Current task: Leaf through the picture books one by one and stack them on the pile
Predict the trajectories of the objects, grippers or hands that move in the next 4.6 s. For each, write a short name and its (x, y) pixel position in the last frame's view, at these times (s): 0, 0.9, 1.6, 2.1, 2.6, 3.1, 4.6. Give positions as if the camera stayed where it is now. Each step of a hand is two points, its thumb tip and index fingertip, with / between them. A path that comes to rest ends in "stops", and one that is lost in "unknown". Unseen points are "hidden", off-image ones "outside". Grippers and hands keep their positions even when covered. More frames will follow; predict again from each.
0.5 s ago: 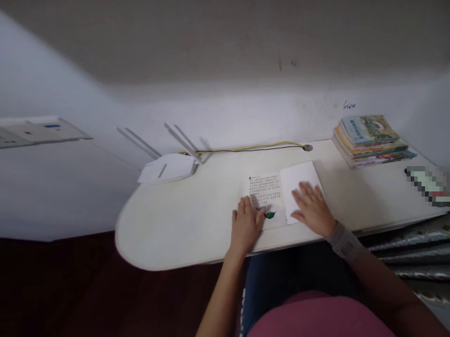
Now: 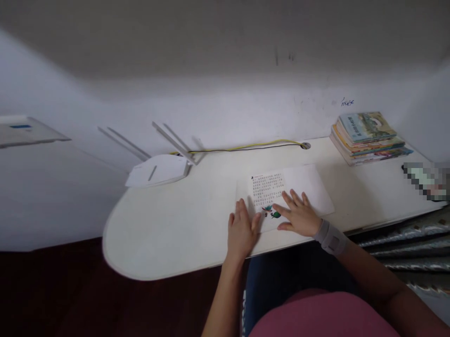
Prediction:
yellow picture book: (287, 195) (293, 194) (288, 189) (315, 195) (315, 192) (311, 194) (307, 196)
left hand: (258, 215)/(243, 200) (260, 215)/(244, 201) (263, 180)/(264, 187) (240, 213)/(238, 214) (308, 216)/(297, 199) (310, 219)/(297, 199) (282, 216)/(264, 202)
right hand: (278, 230)/(274, 206) (291, 224)/(285, 203) (307, 192)/(298, 176) (333, 198)/(327, 178) (335, 189)/(332, 183) (309, 189)/(302, 170) (284, 183)/(282, 166)

